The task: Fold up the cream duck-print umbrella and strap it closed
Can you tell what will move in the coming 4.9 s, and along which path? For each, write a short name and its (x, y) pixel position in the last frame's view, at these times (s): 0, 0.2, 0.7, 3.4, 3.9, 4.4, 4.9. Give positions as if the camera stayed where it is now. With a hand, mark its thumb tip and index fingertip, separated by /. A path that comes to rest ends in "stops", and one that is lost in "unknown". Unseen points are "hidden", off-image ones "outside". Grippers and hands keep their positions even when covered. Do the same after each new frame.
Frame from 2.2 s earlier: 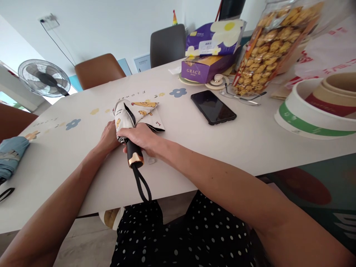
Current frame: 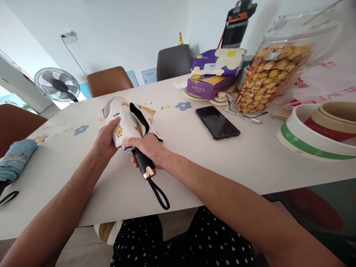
cream duck-print umbrella: (128, 128) (127, 126) (134, 128) (135, 132) stops
left hand: (120, 118)/(124, 118) (118, 118)/(122, 116) (119, 121)/(123, 122) (122, 121)/(125, 122) (123, 121)/(128, 121) (124, 122)/(129, 122) (125, 122)/(131, 123)
right hand: (122, 144)/(131, 146) (120, 144)/(128, 145) (124, 143)/(133, 143) (124, 151)/(131, 149) stops

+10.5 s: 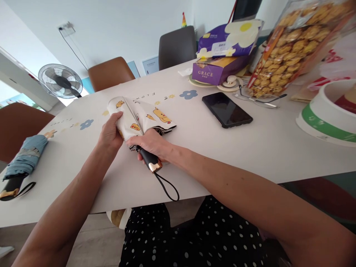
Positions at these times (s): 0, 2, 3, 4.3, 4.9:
cream duck-print umbrella: (138, 124) (140, 119) (143, 121) (144, 122) (145, 123)

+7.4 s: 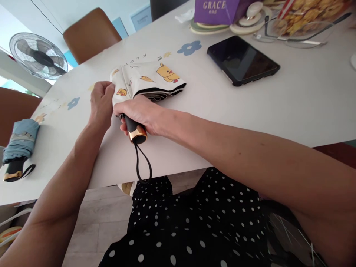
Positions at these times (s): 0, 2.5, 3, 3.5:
cream duck-print umbrella: (135, 90) (134, 88) (123, 81) (107, 74)
right hand: (112, 115)/(118, 108) (113, 109)/(117, 106) (107, 112)/(118, 109) (97, 92)/(115, 106)

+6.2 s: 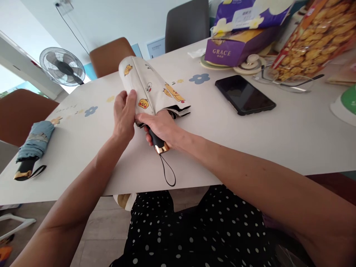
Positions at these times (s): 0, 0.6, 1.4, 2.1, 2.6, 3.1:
cream duck-print umbrella: (147, 93) (131, 98) (135, 101) (132, 106) (136, 106) (137, 107)
left hand: (133, 89)/(134, 98) (116, 85)/(131, 84) (115, 83)/(132, 84) (108, 83)/(123, 84) (112, 85)/(116, 89) (116, 93)/(109, 87)
right hand: (135, 116)/(144, 122) (125, 125)/(137, 130) (127, 120)/(140, 129) (125, 127)/(140, 132) (126, 127)/(141, 131) (127, 130)/(142, 133)

